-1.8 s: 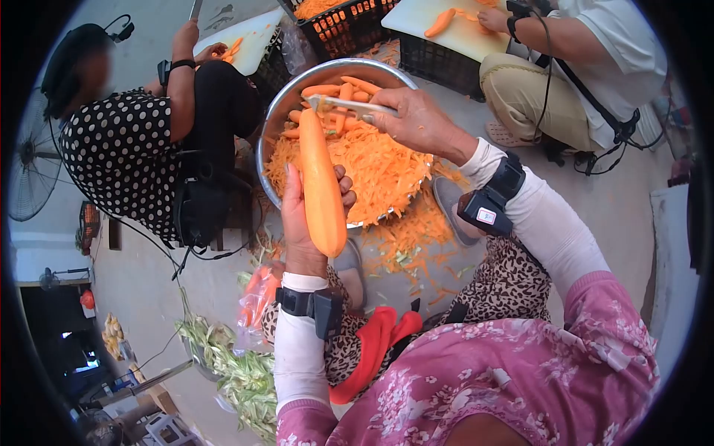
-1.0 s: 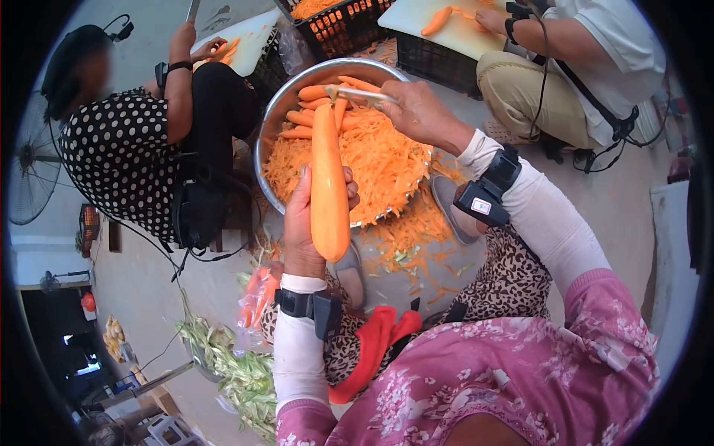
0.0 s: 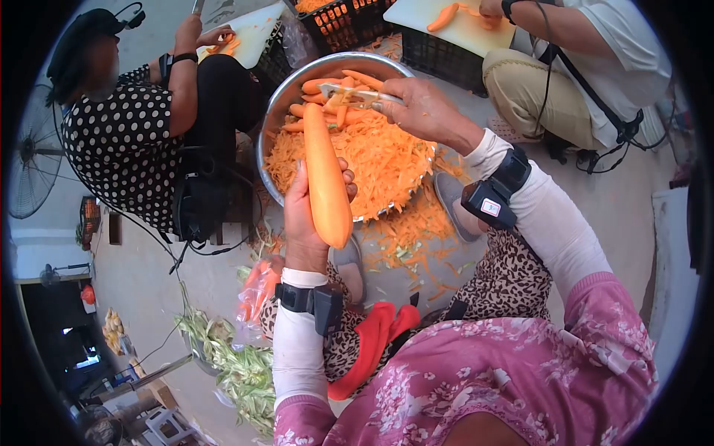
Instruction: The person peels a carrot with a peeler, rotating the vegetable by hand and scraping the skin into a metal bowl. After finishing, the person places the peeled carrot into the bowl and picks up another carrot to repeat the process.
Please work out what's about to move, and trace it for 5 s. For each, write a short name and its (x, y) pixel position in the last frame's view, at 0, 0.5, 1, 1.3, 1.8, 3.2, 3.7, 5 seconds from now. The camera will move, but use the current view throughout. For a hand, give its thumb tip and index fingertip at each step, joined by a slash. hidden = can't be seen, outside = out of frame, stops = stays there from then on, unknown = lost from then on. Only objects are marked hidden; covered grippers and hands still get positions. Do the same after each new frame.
vegetable peeler: (357, 95) (339, 109) (342, 136) (339, 127) (342, 112) (363, 94) (363, 99) (342, 139)
right hand: (376, 104)/(382, 102) (367, 122)/(373, 114) (366, 146)/(368, 145) (364, 140)/(368, 134) (365, 126)/(367, 127) (382, 105)/(389, 99) (376, 120)/(383, 114) (363, 146)/(366, 141)

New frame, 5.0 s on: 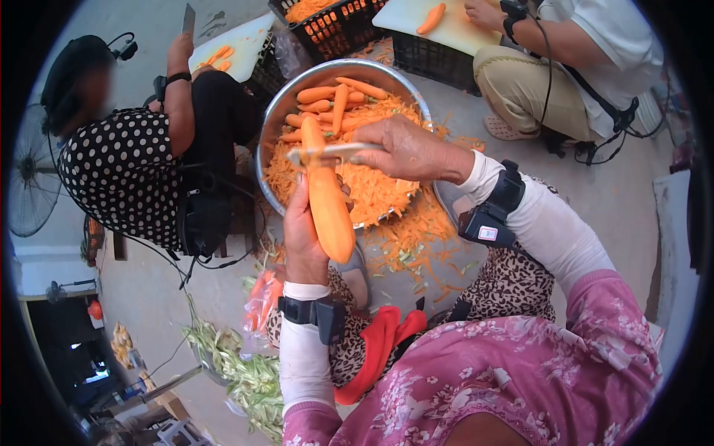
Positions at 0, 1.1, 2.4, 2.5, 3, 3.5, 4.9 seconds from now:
vegetable peeler: (335, 152) (352, 95) (339, 113) (356, 103) (328, 163) (335, 127) (335, 165)
left hand: (297, 177)/(326, 168) (300, 175)/(336, 171) (294, 177)/(334, 158) (301, 179)/(343, 172) (288, 173)/(326, 154) (290, 172)/(325, 156) (300, 175)/(335, 166)
right hand: (356, 158)/(359, 152) (369, 106)/(380, 107) (362, 127)/(364, 122) (368, 112)/(372, 105) (356, 170)/(356, 162) (364, 130)/(364, 128) (364, 170)/(369, 163)

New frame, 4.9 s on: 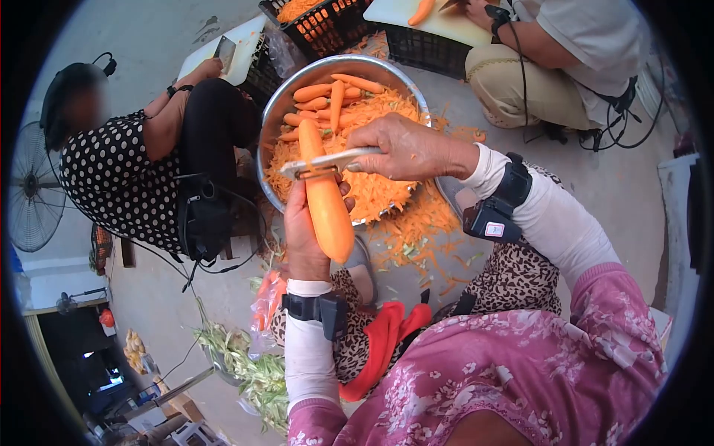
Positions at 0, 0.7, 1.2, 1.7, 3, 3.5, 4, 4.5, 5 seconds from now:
large peeled carrot: (325, 192) (330, 193) (327, 192) (328, 193) (308, 198) (319, 198) (310, 199) (313, 196) (321, 195)
vegetable peeler: (327, 163) (333, 107) (343, 99) (345, 97) (322, 170) (346, 95) (324, 181) (329, 109) (340, 106)
left hand: (294, 175)/(328, 164) (293, 174)/(326, 163) (286, 174)/(322, 163) (300, 174)/(328, 169) (276, 178)/(308, 166) (288, 177)/(325, 167) (275, 178)/(307, 163) (281, 176)/(314, 163) (293, 174)/(327, 167)
right hand: (355, 167)/(361, 159) (360, 118)/(362, 116) (366, 106)/(370, 102) (368, 105)/(374, 101) (354, 172)/(357, 168) (364, 106)/(370, 101) (356, 180)/(362, 174) (354, 118)/(359, 116) (356, 113)/(361, 107)

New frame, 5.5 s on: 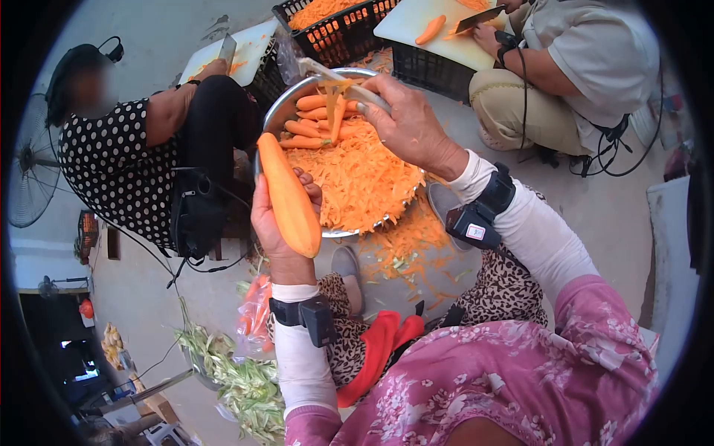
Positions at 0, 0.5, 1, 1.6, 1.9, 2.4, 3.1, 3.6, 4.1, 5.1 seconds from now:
large peeled carrot: (289, 196) (274, 200) (261, 193) (268, 177) (265, 172) (269, 160) (277, 172) (273, 181) (288, 177) (283, 130)
vegetable peeler: (343, 84) (320, 145) (327, 144) (301, 131) (300, 124) (301, 129) (311, 117) (319, 95) (294, 133) (296, 111)
left hand: (257, 175)/(286, 165) (245, 179)/(267, 165) (240, 173)/(255, 156) (249, 164)/(261, 148) (242, 164)/(260, 146) (245, 152)/(266, 131) (251, 157)/(272, 141) (253, 166)/(269, 157) (266, 162)/(285, 150) (262, 167)/(267, 166)
right hand: (362, 110)/(365, 97) (343, 158)/(342, 140) (342, 157)/(347, 154) (318, 149)/(315, 144) (320, 143)/(315, 141) (320, 145)/(316, 141) (330, 136)/(325, 127) (335, 120)/(334, 113) (301, 159)/(303, 156) (297, 145)/(290, 131)

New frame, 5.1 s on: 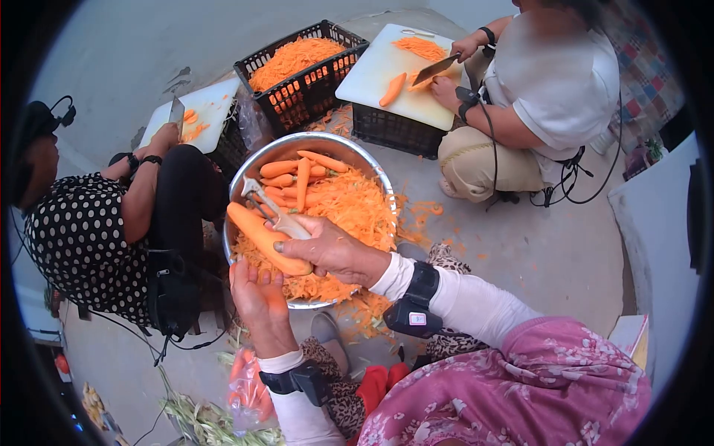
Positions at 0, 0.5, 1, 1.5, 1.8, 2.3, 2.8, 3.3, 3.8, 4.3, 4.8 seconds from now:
large peeled carrot: (268, 240) (330, 144) (355, 82) (353, 95) (305, 126) (304, 153) (314, 163) stops
vegetable peeler: (273, 209) (344, 128) (354, 70) (362, 80) (311, 130) (313, 164) (338, 191) (316, 187) (315, 175) (321, 139) (309, 149)
thick peeled carrot: hidden hidden hidden hidden hidden hidden hidden hidden (317, 183) (324, 161) (328, 167)
left hand: (241, 258)/(244, 253) (250, 257)/(245, 253) (264, 262)/(264, 250) (275, 255)/(279, 246) (277, 254)/(283, 245) (266, 254)/(276, 243) unknown
right hand: (279, 247)/(268, 227) (337, 154)/(331, 141) (351, 89)/(353, 84) (357, 85)/(355, 79) (323, 142)/(316, 134) (328, 162)/(323, 156) (349, 195)/(349, 194) (332, 193)/(332, 189) (314, 189)/(325, 192) (335, 156)/(338, 150) (325, 153)/(320, 147)

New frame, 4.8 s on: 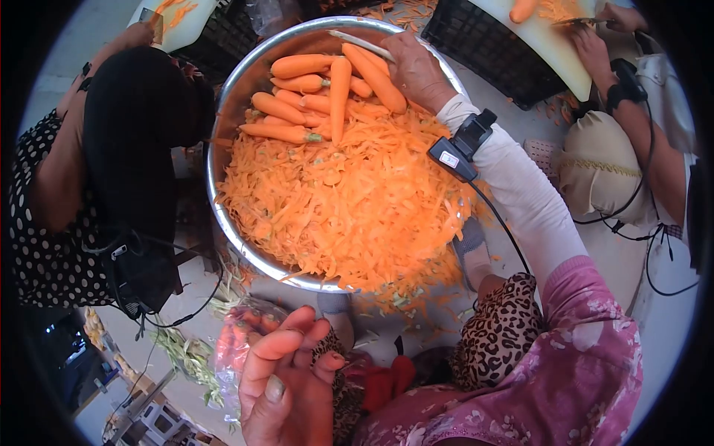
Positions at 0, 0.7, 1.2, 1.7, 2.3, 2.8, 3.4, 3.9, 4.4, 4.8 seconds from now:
vegetable peeler: (361, 45) (316, 93) (358, 93) (330, 120) (330, 121) (370, 55) (310, 103) (308, 105) (312, 93) (342, 47)
thick peeled carrot: (408, 96) (407, 81) (407, 81) (407, 81) (407, 81) (407, 81) (407, 81) (407, 81) (407, 81) hidden
tapered orange carrot: (339, 97) (340, 86) (383, 70) (386, 65) (386, 65) (389, 56) (397, 66) stops
thick orange carrot: (353, 109) (353, 109) (353, 109) (353, 109) (353, 109) (353, 109) (353, 109) (353, 109) (325, 99) (336, 72)
right hand: (389, 58)/(383, 45) (324, 109)/(324, 94) (386, 104)/(382, 93) (363, 122)/(361, 118) (366, 126)/(362, 117) (394, 68)/(401, 55) (341, 109)/(338, 104) (336, 113)/(334, 103) (334, 104)/(333, 88) (342, 73)/(341, 72)

